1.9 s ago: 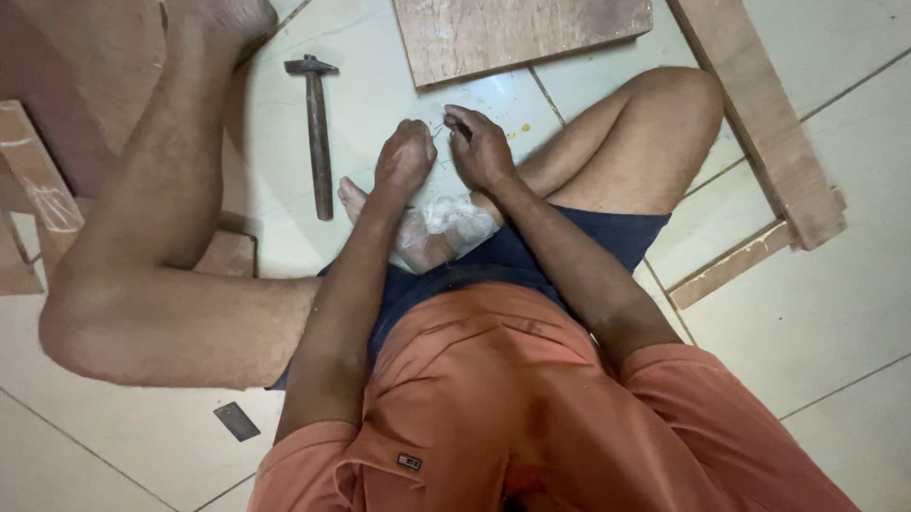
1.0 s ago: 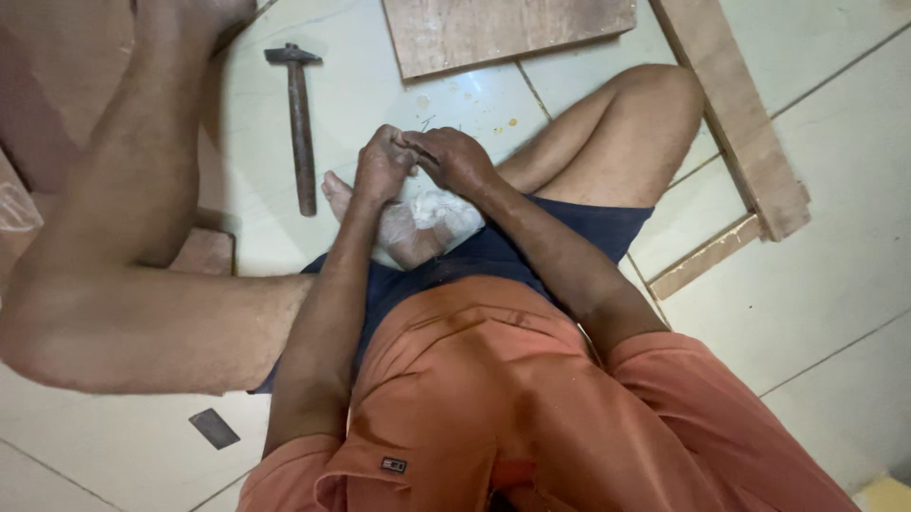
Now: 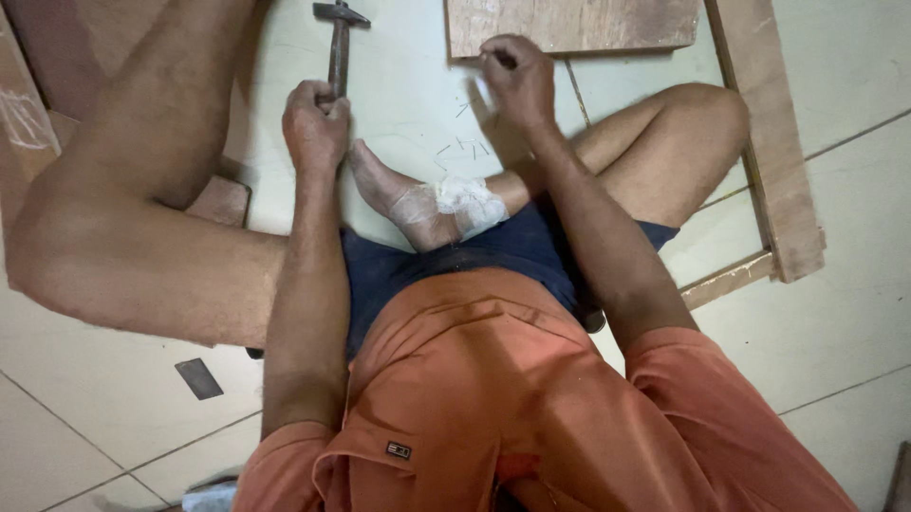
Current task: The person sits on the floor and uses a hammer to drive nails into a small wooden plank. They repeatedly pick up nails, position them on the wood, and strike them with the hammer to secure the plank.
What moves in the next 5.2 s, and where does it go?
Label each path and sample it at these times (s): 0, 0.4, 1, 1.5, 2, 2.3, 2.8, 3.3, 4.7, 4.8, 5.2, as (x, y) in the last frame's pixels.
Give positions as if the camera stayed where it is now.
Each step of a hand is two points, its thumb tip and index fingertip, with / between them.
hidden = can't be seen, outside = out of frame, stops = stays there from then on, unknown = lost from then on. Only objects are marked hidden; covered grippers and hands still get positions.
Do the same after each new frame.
hammer with dark handle: (339, 68) (337, 72) (346, 79) (362, 86) (381, 73) (397, 85) (418, 81) (429, 81) (420, 82) (413, 51) (420, 88)
left hand: (346, 104)/(333, 92) (345, 133)/(318, 94) (360, 120)/(344, 107) (379, 124)/(363, 111) (396, 146)/(372, 112) (407, 164)/(395, 125) (423, 151)/(407, 125) (429, 145)/(410, 117) (416, 138)/(400, 111) (407, 134)/(391, 101) (411, 137)/(399, 107)
right hand: (481, 65)/(480, 55) (457, 32)/(456, 30) (459, 37)/(458, 33) (451, 38)/(455, 30) (450, 34)/outside (453, 34)/outside (452, 37)/outside (453, 40)/outside (453, 70)/outside stops

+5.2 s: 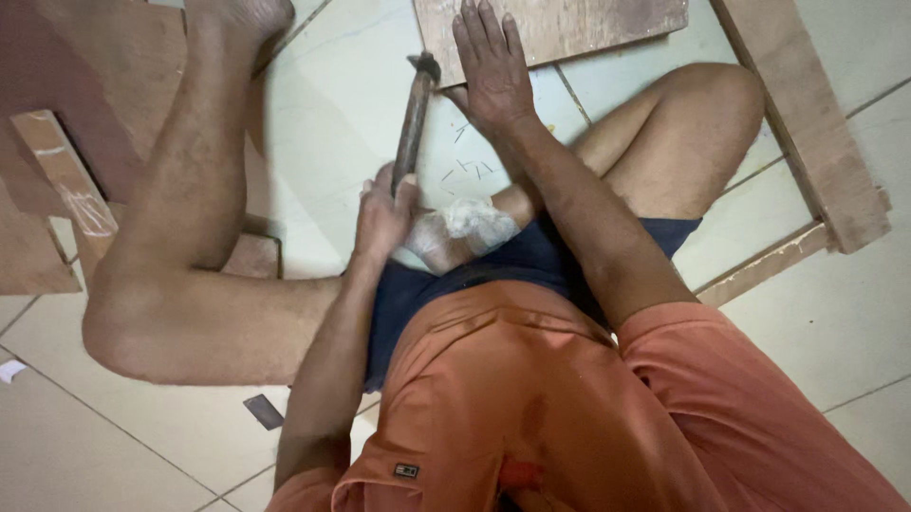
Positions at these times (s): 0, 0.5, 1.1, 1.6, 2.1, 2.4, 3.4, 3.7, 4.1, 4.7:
hammer with dark handle: (411, 125) (405, 119) (330, 175) (409, 128) (375, 160) (381, 149) (395, 125) (384, 123) (358, 116) (342, 114)
square plywood-topped wooden box: (552, 24) (552, 24) (552, 24) (552, 24) (552, 24) (552, 24) (552, 24) (552, 24) (552, 24) outside
left hand: (409, 173)/(395, 146) (405, 182)/(390, 163) (400, 185)/(390, 179) (401, 180)/(390, 173) (389, 195)/(397, 207) (405, 193)/(406, 208) (425, 173)/(407, 173) (414, 166)/(388, 156) (366, 170)/(351, 162) (431, 32)/(415, 34)
right hand: (441, 94)/(461, 17) (444, 94)/(460, 19) (442, 93)/(460, 17) (439, 90)/(457, 13) (482, 95)/(480, 68) (497, 128)/(502, 120) (487, 123)/(487, 112) (490, 109)/(488, 105) (505, 89)/(496, 85) (616, 5)/outside

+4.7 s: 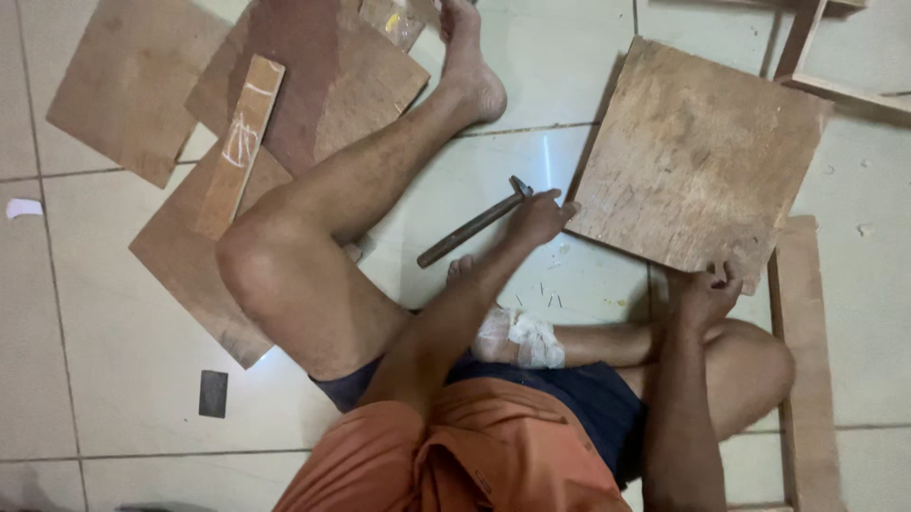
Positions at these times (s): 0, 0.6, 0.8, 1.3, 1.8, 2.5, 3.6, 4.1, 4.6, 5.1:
square plywood-topped wooden box: (697, 164) (699, 162) (695, 157) (697, 152) (698, 157) (708, 137) stops
left hand: (578, 209)/(561, 201) (593, 235)/(573, 232) (597, 243)/(578, 243) (609, 246)/(596, 244) (624, 143)/(622, 91) (569, 3)/outside outside outside (481, 32)/outside (482, 31)/outside
right hand: (709, 271)/(732, 256) (724, 258)/(746, 244) (736, 251)/(760, 236) (737, 244)/(759, 230) (718, 253)/(733, 240) (650, 139)/(650, 118) (662, 148)/(661, 133) (663, 145)/(660, 130) (662, 148)/(662, 137) (650, 146)/(648, 134)

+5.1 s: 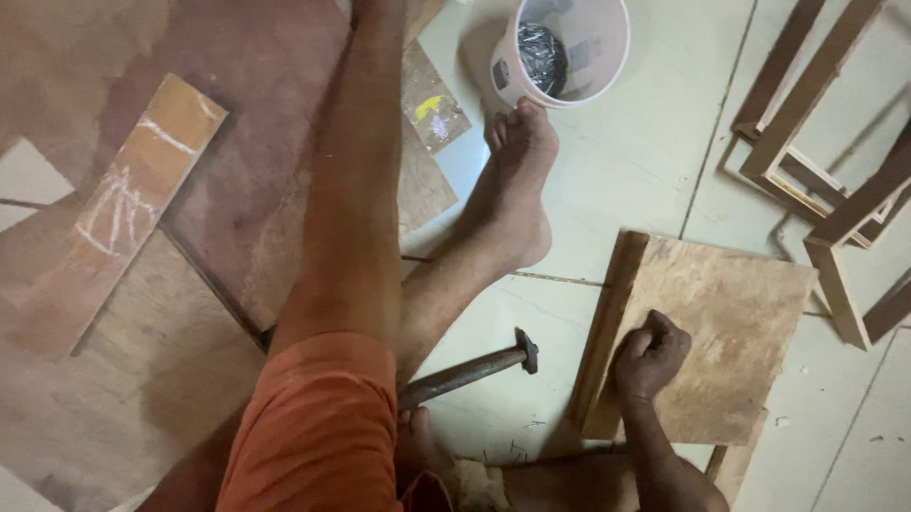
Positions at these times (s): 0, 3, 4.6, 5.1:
square plywood-topped wooden box: (700, 338) (605, 438) (652, 414) (662, 366)
left hand: (526, 165)/(537, 99) (597, 455)/(585, 433) unknown
right hand: (649, 331)/(650, 317) (622, 430)/(620, 422) (631, 425)/(632, 417) (690, 410)/(695, 402)

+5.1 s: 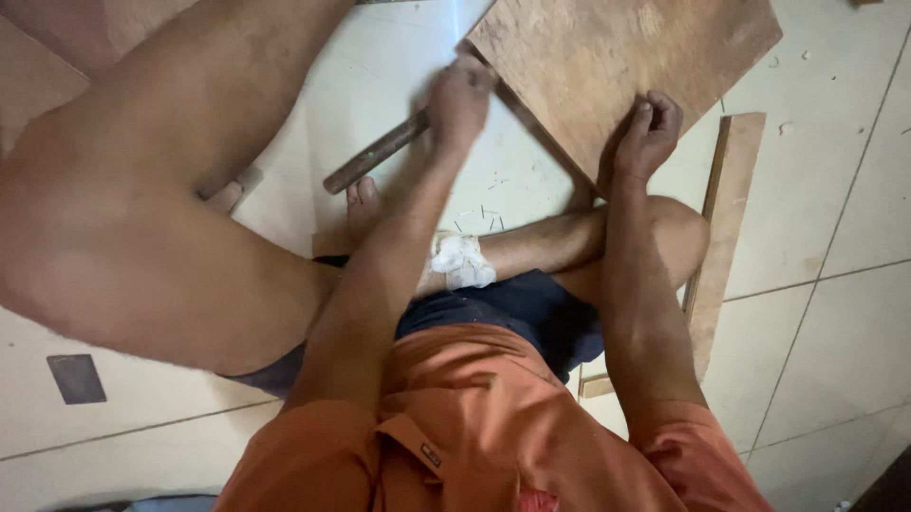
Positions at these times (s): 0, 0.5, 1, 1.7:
square plywood-topped wooden box: (619, 64) (628, 55) (640, 32) (645, 13)
left hand: (499, 57)/(491, 54) (512, 18)/(494, 16) (518, 45)/(509, 43) (529, 58)/(520, 58)
right hand: (650, 88)/(653, 76) (652, 89)/(652, 78) (676, 68)/(674, 57) (695, 49)/(700, 38)

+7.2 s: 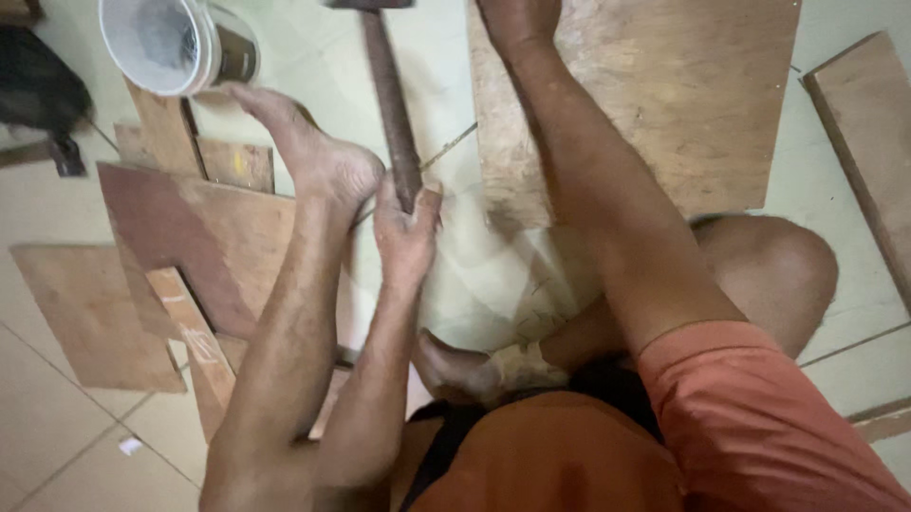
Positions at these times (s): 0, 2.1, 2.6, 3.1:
hammer with dark handle: (390, 97) (421, 37) (431, 49) (408, 225)
left hand: (433, 184)/(413, 167) (435, 105)/(391, 49) (447, 110)/(404, 59) (431, 281)/(411, 257)

